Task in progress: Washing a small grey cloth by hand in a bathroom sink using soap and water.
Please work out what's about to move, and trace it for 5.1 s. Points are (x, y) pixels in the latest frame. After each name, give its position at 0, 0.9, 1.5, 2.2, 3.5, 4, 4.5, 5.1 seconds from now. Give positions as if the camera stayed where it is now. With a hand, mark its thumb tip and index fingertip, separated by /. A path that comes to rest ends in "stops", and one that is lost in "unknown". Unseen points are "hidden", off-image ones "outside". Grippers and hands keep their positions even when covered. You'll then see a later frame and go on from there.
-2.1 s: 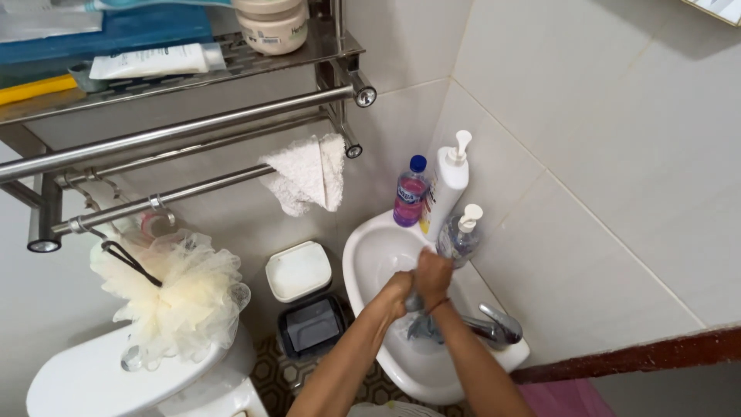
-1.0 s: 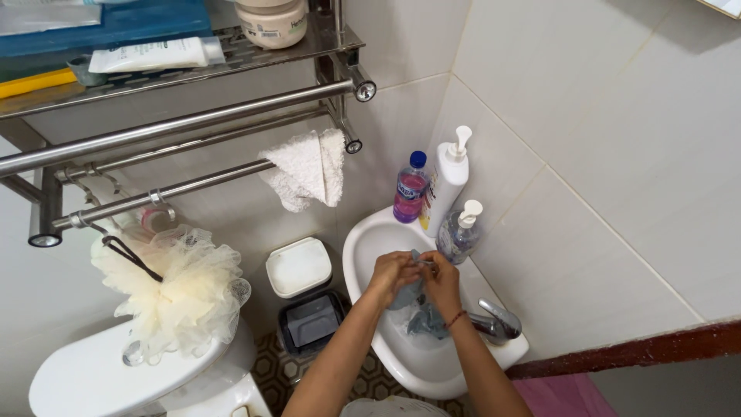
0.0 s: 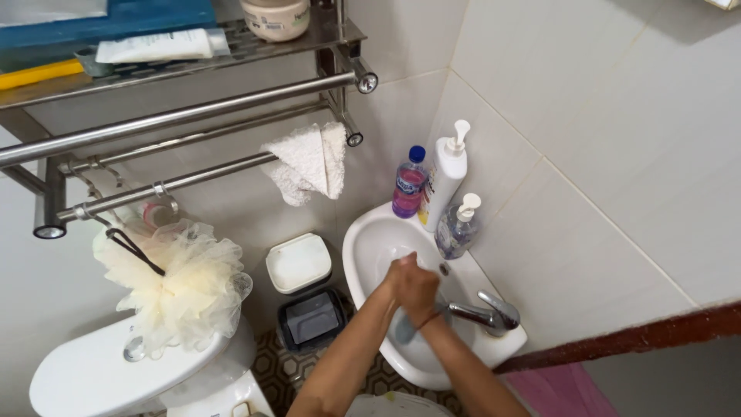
small grey cloth: (405, 324) (395, 271) (390, 268) (404, 250) (417, 267) (411, 280) (418, 277) (420, 255)
left hand: (430, 255)/(438, 267) (397, 246)/(404, 252) (389, 248)/(390, 247) (388, 224)/(392, 220) (416, 253)/(420, 255) (415, 260)/(421, 266) (420, 258)/(427, 267) (407, 246)/(414, 256)
right hand: (402, 261)/(404, 269) (417, 285)/(411, 289) (412, 237)/(406, 248) (423, 253)/(410, 253) (422, 232)/(421, 244) (408, 242)/(411, 253) (424, 223)/(424, 241) (423, 246)/(423, 241)

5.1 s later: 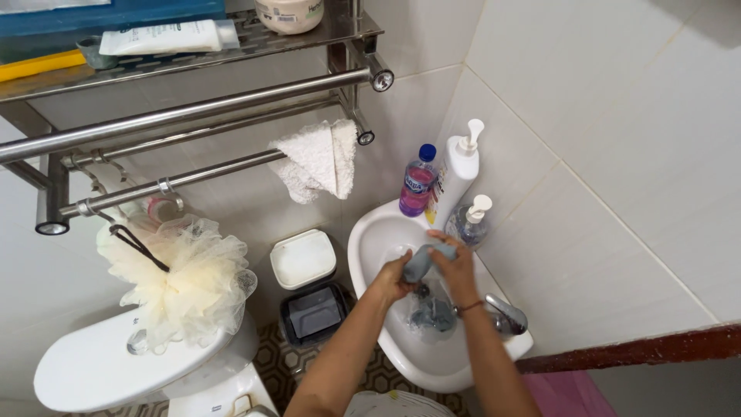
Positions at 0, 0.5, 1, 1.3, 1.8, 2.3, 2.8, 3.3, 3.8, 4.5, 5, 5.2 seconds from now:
small grey cloth: (424, 259) (420, 270) (415, 280) (421, 272) (410, 280) (420, 283) (411, 278) (421, 271) hidden hidden (412, 286) (408, 292)
left hand: (410, 249)/(417, 260) (417, 253)/(426, 262) (409, 245)/(419, 257) (407, 245)/(413, 254) (415, 248)/(417, 264) (422, 266)/(426, 276) (408, 246)/(407, 250) (419, 252)/(410, 252) (408, 238)/(414, 255) (414, 251)/(417, 269) (435, 286)/(422, 273) (420, 261)/(401, 255)
right hand: (428, 252)/(427, 247) (401, 262)/(403, 271) (415, 247)/(419, 260) (416, 276)/(429, 277) (398, 264)/(402, 263) (425, 248)/(425, 252) (416, 262)/(420, 253) (430, 254)/(428, 251) (404, 251)/(406, 243) (402, 260)/(406, 265) (413, 240)/(423, 261) (429, 244)/(421, 256)

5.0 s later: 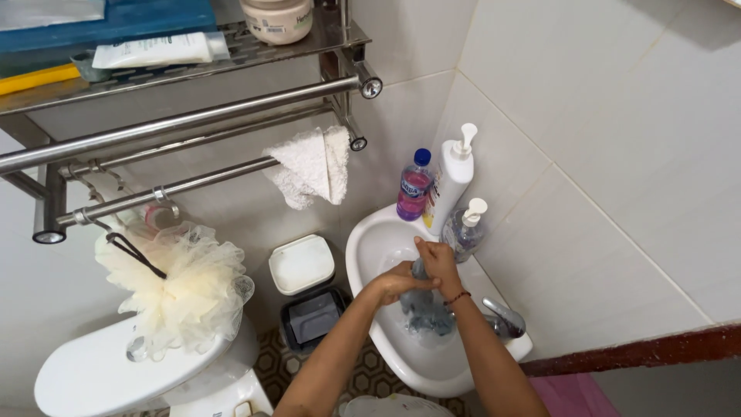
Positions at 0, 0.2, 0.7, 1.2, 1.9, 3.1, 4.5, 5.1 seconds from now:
small grey cloth: (418, 284) (413, 289) (408, 255) (411, 303) (406, 292) (403, 291) (416, 289) (404, 293)
left hand: (440, 283)/(427, 271) (426, 259)/(407, 254) (376, 224)/(390, 230) (415, 266)/(423, 269) (403, 266)/(407, 277) (410, 262)/(419, 278) (413, 257)/(410, 250) (402, 239)/(389, 236)
right hand: (418, 239)/(428, 259) (434, 241)/(427, 254) (437, 262)/(431, 254) (408, 253)/(410, 269) (425, 261)/(421, 274) (415, 272)/(412, 275) (432, 293)/(423, 293) (411, 327)/(418, 303)

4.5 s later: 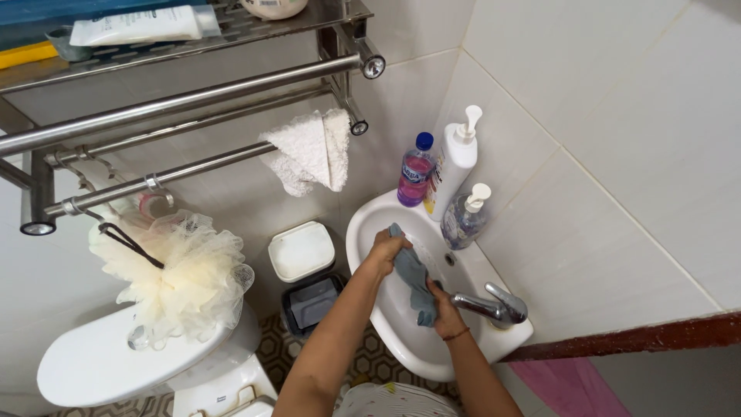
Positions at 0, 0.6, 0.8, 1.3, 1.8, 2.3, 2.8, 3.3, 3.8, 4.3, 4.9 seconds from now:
small grey cloth: (413, 276) (401, 279) (400, 282) (396, 242) (423, 266) (410, 277) (420, 266) (414, 281) (405, 293) (407, 291) (409, 287)
left hand: (410, 243)/(407, 236) (398, 225)/(386, 222) (397, 220)/(378, 220) (410, 224)/(405, 221) (426, 243)/(431, 233) (409, 248)/(421, 256) (405, 259)/(416, 267) (404, 259)/(416, 265) (400, 274)/(402, 274) (406, 267)/(408, 285) (409, 261)/(417, 270)
right hand: (429, 279)/(420, 279) (410, 313)/(415, 289) (411, 312)/(417, 295) (420, 286)/(416, 268) (424, 258)/(434, 224) (396, 268)/(399, 265) (403, 258)/(403, 276) (429, 260)/(421, 277) (405, 315)/(417, 291) (413, 293)/(416, 273) (402, 269)/(403, 276)

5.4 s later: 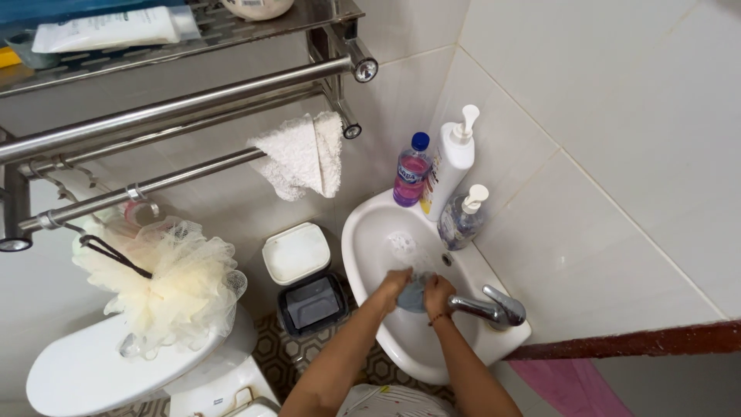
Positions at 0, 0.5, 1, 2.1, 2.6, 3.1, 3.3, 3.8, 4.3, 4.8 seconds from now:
small grey cloth: (415, 293) (411, 287) (410, 299) (415, 318) (412, 306) (414, 312) (410, 311) (416, 292) (417, 323) (417, 306)
left hand: (413, 268)/(414, 281) (417, 296)/(409, 278) (409, 271)/(407, 279) (418, 285)/(414, 296) (400, 305)/(405, 274) (399, 317)/(399, 302) (409, 278)/(406, 293) (408, 279)/(418, 285) (424, 287)/(418, 302) (399, 311)/(407, 279)
right hand: (432, 270)/(429, 284) (403, 318)/(413, 293) (422, 299)/(413, 291) (418, 281)/(409, 287) (409, 323)/(419, 295) (422, 323)/(422, 303) (422, 311)/(417, 293) (406, 279)/(413, 276) (419, 288)/(410, 294) (404, 324)/(416, 297)

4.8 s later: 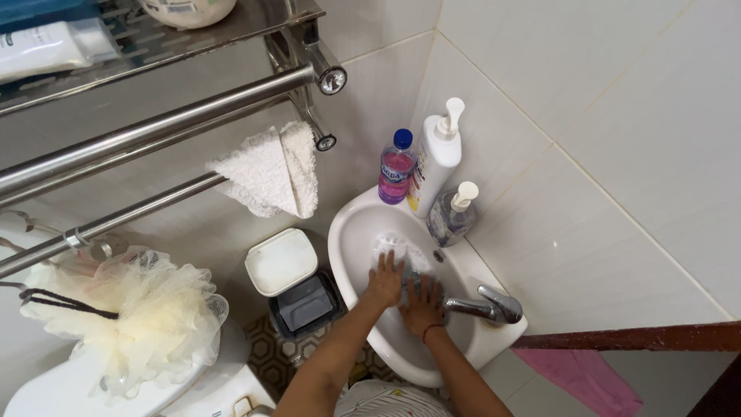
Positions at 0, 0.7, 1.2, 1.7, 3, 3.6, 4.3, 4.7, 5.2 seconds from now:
small grey cloth: (412, 286) (403, 286) (402, 304) (409, 287) (417, 270) (411, 300) (405, 286) (405, 285) (401, 277)
left hand: (394, 292)/(400, 259) (398, 260)/(402, 273) (406, 263)/(417, 271) (406, 260)/(403, 270) (408, 257)/(415, 266) (416, 278)/(409, 278) (395, 274)/(394, 270) (393, 272)/(393, 270) (410, 258)/(418, 265)
right hand: (400, 305)/(411, 277) (418, 287)/(410, 270) (403, 260)/(405, 265) (426, 270)/(425, 278) (412, 256)/(413, 259) (416, 279)/(415, 284) (396, 302)/(408, 277) (406, 299)/(412, 279) (409, 279)/(406, 262)

